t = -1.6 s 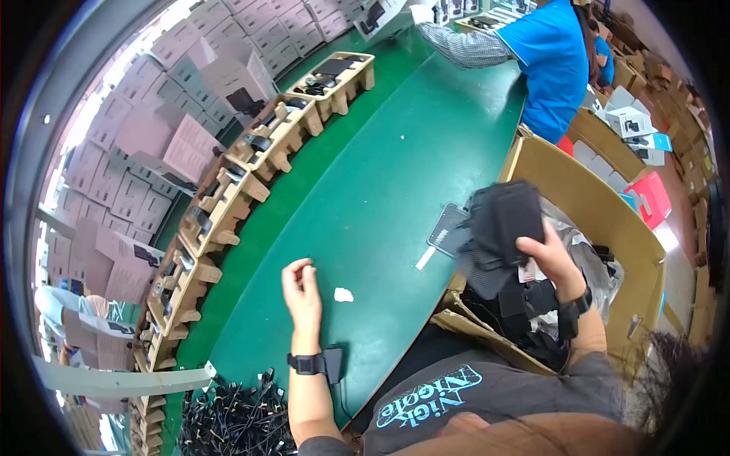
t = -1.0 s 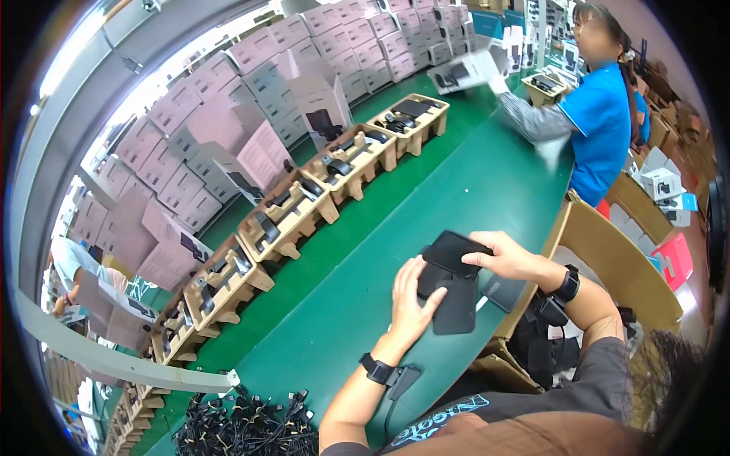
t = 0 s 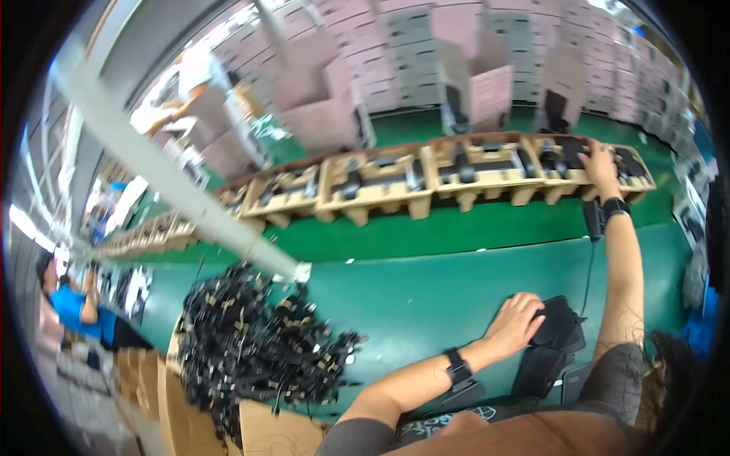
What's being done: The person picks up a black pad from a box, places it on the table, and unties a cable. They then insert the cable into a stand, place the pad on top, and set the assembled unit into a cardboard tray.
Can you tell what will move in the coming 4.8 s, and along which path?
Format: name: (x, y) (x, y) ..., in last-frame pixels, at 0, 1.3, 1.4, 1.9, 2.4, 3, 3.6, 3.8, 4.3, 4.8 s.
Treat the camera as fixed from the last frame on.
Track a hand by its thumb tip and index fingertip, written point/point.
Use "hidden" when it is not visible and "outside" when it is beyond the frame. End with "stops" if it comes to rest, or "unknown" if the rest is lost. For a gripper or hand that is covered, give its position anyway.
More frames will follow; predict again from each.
black square pad: (555, 321) hidden hidden hidden (498, 331) (498, 331) (498, 331) (498, 331) (498, 331) (416, 310)
coiled black cable: hidden (370, 276) (380, 300) (429, 342) (561, 137) (546, 140) (535, 142) (538, 147) (549, 166) (549, 166)
left hand: (543, 318)/(542, 306) (382, 297)/(348, 278) (386, 279)/(353, 253) (447, 298)/(449, 325) (419, 284)/(419, 277) (406, 290)/(405, 281) (399, 293)/(402, 293) (396, 292)/(401, 293) (390, 286)/(395, 287) (410, 314)/(405, 286)
right hand: (583, 157)/(591, 139) (410, 259)/(408, 246) (419, 278)/(416, 265) (450, 333)/(427, 307) (557, 140)/(564, 135) (541, 149)/(543, 147) (541, 151)/(542, 149) (539, 148)/(537, 136) (496, 283)/(490, 238) (444, 313)/(440, 299)

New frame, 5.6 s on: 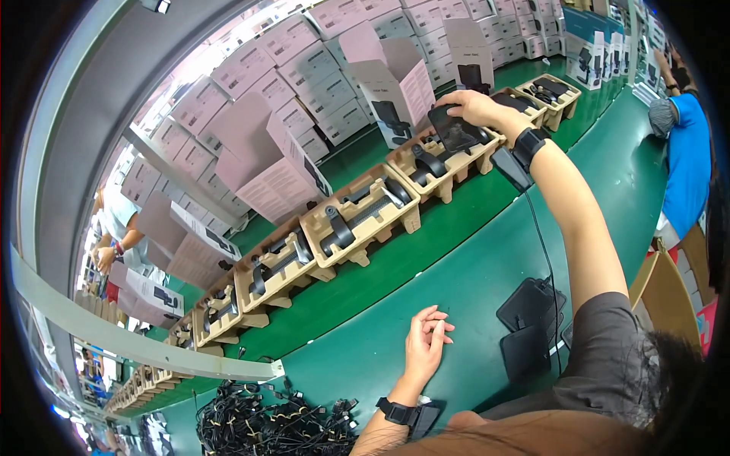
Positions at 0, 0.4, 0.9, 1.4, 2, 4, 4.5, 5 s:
black square pad: (526, 303) (526, 303) (526, 303) (526, 303) (526, 303) (526, 303) (481, 325) (401, 249)
coiled black cable: hidden hidden hidden (287, 353) (366, 332) (411, 156) (411, 172) (411, 172)
left hand: (443, 323)/(436, 307) (443, 320)/(439, 308) (442, 314)/(437, 316) (446, 322)/(437, 301) (373, 319)/(378, 312) (367, 338)/(371, 333) (368, 342)/(371, 336) (364, 347)/(367, 342)
right hand: (449, 112)/(438, 104) (451, 131)/(447, 115) (292, 384)/(304, 376) (291, 338)/(298, 328) (380, 318)/(377, 307) (422, 164)/(416, 153) (500, 349)/(462, 324) (408, 260)/(404, 247)

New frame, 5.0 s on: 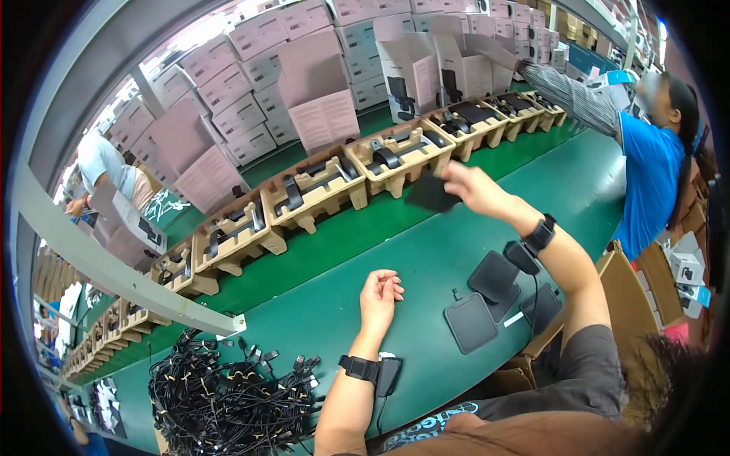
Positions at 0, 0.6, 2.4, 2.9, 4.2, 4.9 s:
black square pad: (431, 193) (407, 140) stops
coiled black cable: hidden hidden (352, 247) (352, 304) (376, 140) (375, 149)
left hand: (392, 279)/(394, 274) (388, 284)/(392, 277) (337, 274)/(335, 267) (354, 280)/(369, 293) (333, 293)/(343, 290) (327, 302)/(334, 298)
right hand: (450, 189)/(448, 178) (421, 135)/(423, 125) (362, 260)/(354, 238) (370, 300)/(344, 283) (374, 143)/(384, 138) (380, 154)/(382, 148)

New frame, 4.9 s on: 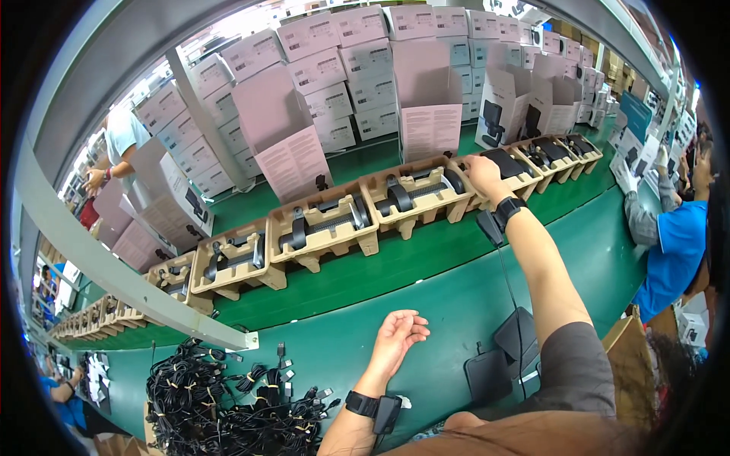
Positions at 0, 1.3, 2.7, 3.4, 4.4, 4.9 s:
black square pad: (517, 333) (503, 340) (429, 174) (416, 181) stops
coiled black cable: (463, 165) (483, 175) hidden hidden hidden hidden
coiled black cable: hidden hidden hidden (215, 380) (330, 328) (328, 348)
left hand: (410, 317)/(417, 314) (397, 319)/(403, 314) (396, 332)/(385, 303) (412, 311)/(413, 305) (352, 316)/(341, 300) (353, 320)/(367, 320)
right hand: (467, 171)/(470, 165) (512, 331)/(509, 309) (448, 171)/(446, 163) (255, 381)/(230, 379) (361, 320)/(356, 307) (349, 338)/(314, 324)

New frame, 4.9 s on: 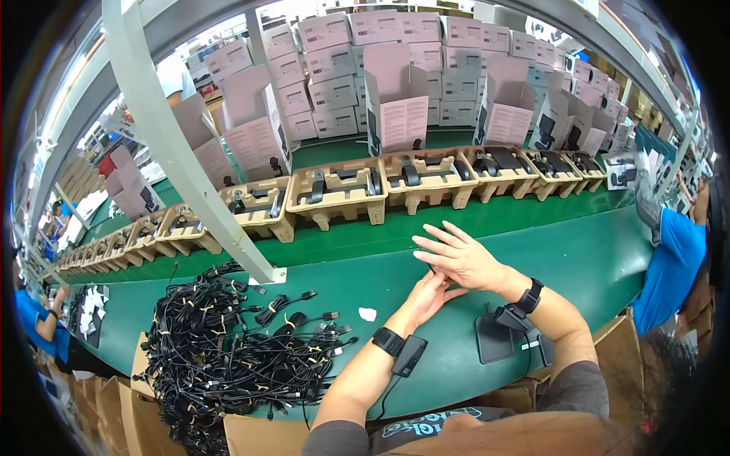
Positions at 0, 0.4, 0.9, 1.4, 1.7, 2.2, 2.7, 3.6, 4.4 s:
black square pad: (488, 310) (488, 310) (488, 310) (488, 310) (488, 310) (488, 310) (488, 310) (488, 310) (455, 333)
coiled black cable: (440, 270) (434, 288) (447, 276) (470, 179) (481, 153) (472, 153) (466, 153) (464, 150) (479, 161)
left hand: (440, 263)/(453, 264) (434, 264)/(445, 274) (431, 272)/(438, 285) (424, 276)/(420, 261) (419, 279)/(418, 267) (410, 283)/(415, 278) (404, 285)/(410, 281) (388, 285)/(394, 282) (374, 284)/(382, 285)
right hand: (442, 274)/(418, 253) (436, 261)/(420, 242) (445, 284)/(440, 271) (478, 192)/(477, 181) (491, 157)/(492, 151) (465, 161)/(465, 158) (471, 163)/(472, 153) (470, 163)/(470, 155) (471, 357)/(458, 320)

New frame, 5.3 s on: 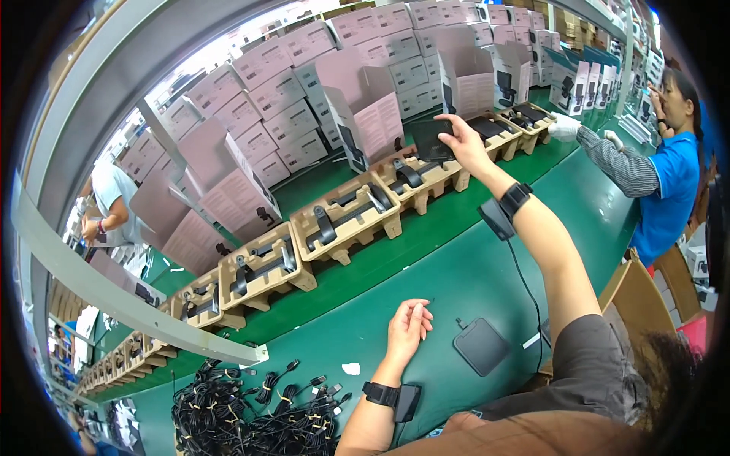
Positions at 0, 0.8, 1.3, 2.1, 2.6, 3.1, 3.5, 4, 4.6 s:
black square pad: (433, 140) (415, 161) stops
coiled black cable: (285, 400) (285, 400) (290, 397) (402, 281) (399, 300) (397, 316) (406, 157) (400, 153) (398, 161)
left hand: (420, 306)/(428, 303) (421, 300)/(426, 295) (422, 296)/(428, 290) (372, 305)/(339, 296) (391, 313)/(404, 325) (384, 318)/(399, 322) (370, 321)/(386, 319) (363, 328)/(378, 326) (359, 338)/(372, 336)
right hand: (442, 139)/(439, 120) (374, 217)/(372, 209) (300, 398)/(279, 395) (412, 288)/(401, 275) (389, 335)/(358, 317) (405, 315)/(394, 302) (407, 158)/(417, 156) (394, 162)/(401, 159) (400, 171)/(402, 169)

